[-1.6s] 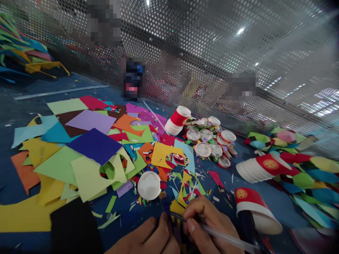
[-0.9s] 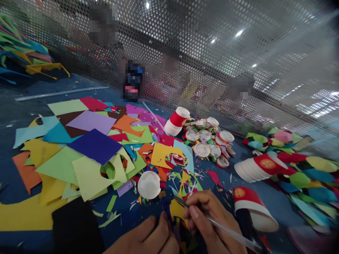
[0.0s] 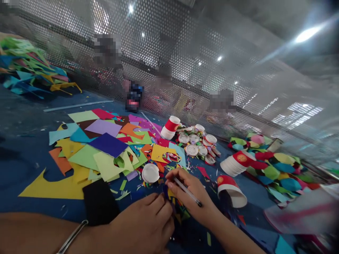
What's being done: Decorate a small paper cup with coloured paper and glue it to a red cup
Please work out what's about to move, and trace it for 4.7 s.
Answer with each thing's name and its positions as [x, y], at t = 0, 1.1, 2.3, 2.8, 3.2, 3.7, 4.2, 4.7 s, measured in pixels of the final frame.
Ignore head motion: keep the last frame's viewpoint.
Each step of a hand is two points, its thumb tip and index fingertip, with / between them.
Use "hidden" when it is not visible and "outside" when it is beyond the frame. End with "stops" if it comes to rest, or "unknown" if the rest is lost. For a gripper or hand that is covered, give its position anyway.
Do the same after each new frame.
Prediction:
clear pen: [186, 191] [211, 190] [207, 189] [199, 190] [197, 191] stops
blue and purple paper strip: [165, 192] [179, 189] [153, 138] [142, 130] [140, 130] stops
left hand: [173, 248]/[171, 216] [174, 199]/[170, 179] [153, 143]/[148, 142] [143, 132]/[139, 134] unknown
right hand: [170, 182]/[168, 181] [190, 174]/[190, 168] [189, 172]/[189, 171] [184, 177]/[184, 175] [182, 179]/[182, 179] [181, 180]/[181, 180] stops

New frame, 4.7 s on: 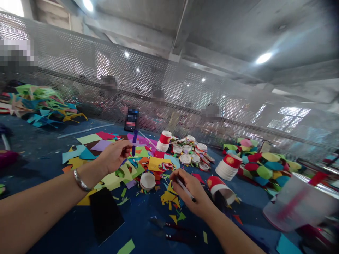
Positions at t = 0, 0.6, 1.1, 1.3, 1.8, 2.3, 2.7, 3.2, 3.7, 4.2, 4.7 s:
clear pen: [186, 190] [186, 190] [188, 190] [188, 190] [186, 191] [189, 191] [187, 190] [183, 195] [181, 200] [181, 199] [183, 196]
blue and purple paper strip: [135, 143] [135, 144] [145, 151] [152, 160] [161, 164] [165, 167] [161, 171] [156, 177] [155, 180] [156, 181] [152, 179]
small white paper cup: [148, 181] [148, 181] [148, 181] [148, 181] [148, 181] [148, 181] [147, 180] [151, 180] [154, 182] [155, 185] [153, 181]
left hand: [134, 145]/[130, 147] [134, 145]/[130, 147] [144, 154]/[139, 152] [153, 162]/[148, 158] [164, 170]/[155, 163] [148, 178]/[147, 157] [150, 191]/[153, 156] [158, 188]/[153, 149] [158, 194]/[162, 160] [158, 196]/[160, 180] [158, 191]/[153, 179]
right hand: [174, 183]/[173, 184] [175, 183]/[174, 183] [175, 183]/[175, 183] [174, 181]/[174, 181] [167, 180]/[168, 180] [172, 178]/[173, 180] [172, 179]/[173, 183] [170, 181]/[169, 183] [170, 186]/[166, 184] [171, 188]/[167, 184] [173, 186]/[169, 178]

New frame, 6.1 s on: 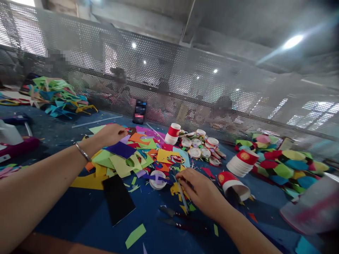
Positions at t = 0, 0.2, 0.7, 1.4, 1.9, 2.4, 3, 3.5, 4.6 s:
lime green paper rectangle: [148, 145] [148, 145] [148, 145] [151, 144] [151, 144] [149, 143] [156, 122] [155, 116] [184, 159]
orange paper scrap: [137, 138] [137, 138] hidden hidden hidden hidden [142, 130] [136, 128] [154, 156]
left hand: [128, 133]/[126, 137] [133, 139]/[133, 138] unknown
right hand: [184, 180]/[176, 179] [184, 178]/[177, 179] [183, 179]/[178, 180] [182, 179]/[178, 180] [183, 180]/[179, 181] [183, 180]/[179, 181] [182, 179]/[179, 180] [183, 177]/[179, 178] [194, 161]/[194, 166]

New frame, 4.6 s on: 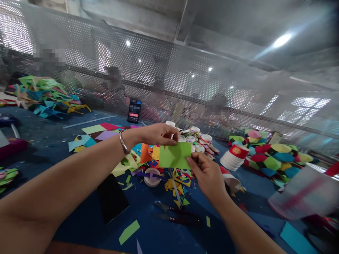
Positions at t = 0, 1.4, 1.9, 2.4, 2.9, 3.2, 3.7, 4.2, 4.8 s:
blue and purple paper strip: [151, 176] hidden [156, 172] [158, 175] [159, 169] [160, 172] [163, 169] [157, 174] [150, 180]
small white paper cup: [152, 178] hidden [157, 175] [158, 177] [158, 172] [160, 175] [161, 172] [155, 184] [156, 199]
lime green paper rectangle: [175, 155] [173, 160] [171, 163] [168, 168] [165, 164] [166, 164] [171, 155] [172, 170] [171, 170]
orange paper scrap: [146, 153] [117, 147] stops
right hand: [187, 158]/[187, 162] [183, 161]/[185, 165] [179, 165]/[182, 171] [177, 170]/[177, 170] [172, 181]/[167, 170] [172, 180]/[166, 171] [175, 177]/[169, 174] [177, 174]/[173, 176] [182, 170]/[178, 163]

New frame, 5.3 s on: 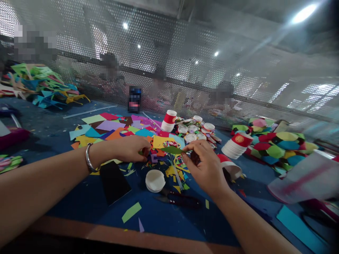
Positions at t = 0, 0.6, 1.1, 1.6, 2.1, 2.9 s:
blue and purple paper strip: [154, 159] [160, 172] [156, 178] [155, 178] hidden hidden
lime green paper rectangle: [172, 150] [177, 146] [174, 148] [168, 152] [154, 175] [161, 174]
left hand: [145, 158]/[145, 157] [151, 172]/[149, 170] [146, 176]/[147, 175] [145, 190]/[153, 160] [146, 192]/[153, 166] [149, 182]/[147, 188]
right hand: [186, 152]/[184, 152] [189, 149]/[189, 150] [186, 151]/[186, 152] [182, 156]/[180, 156] [168, 177]/[164, 180] [164, 188]/[160, 188]

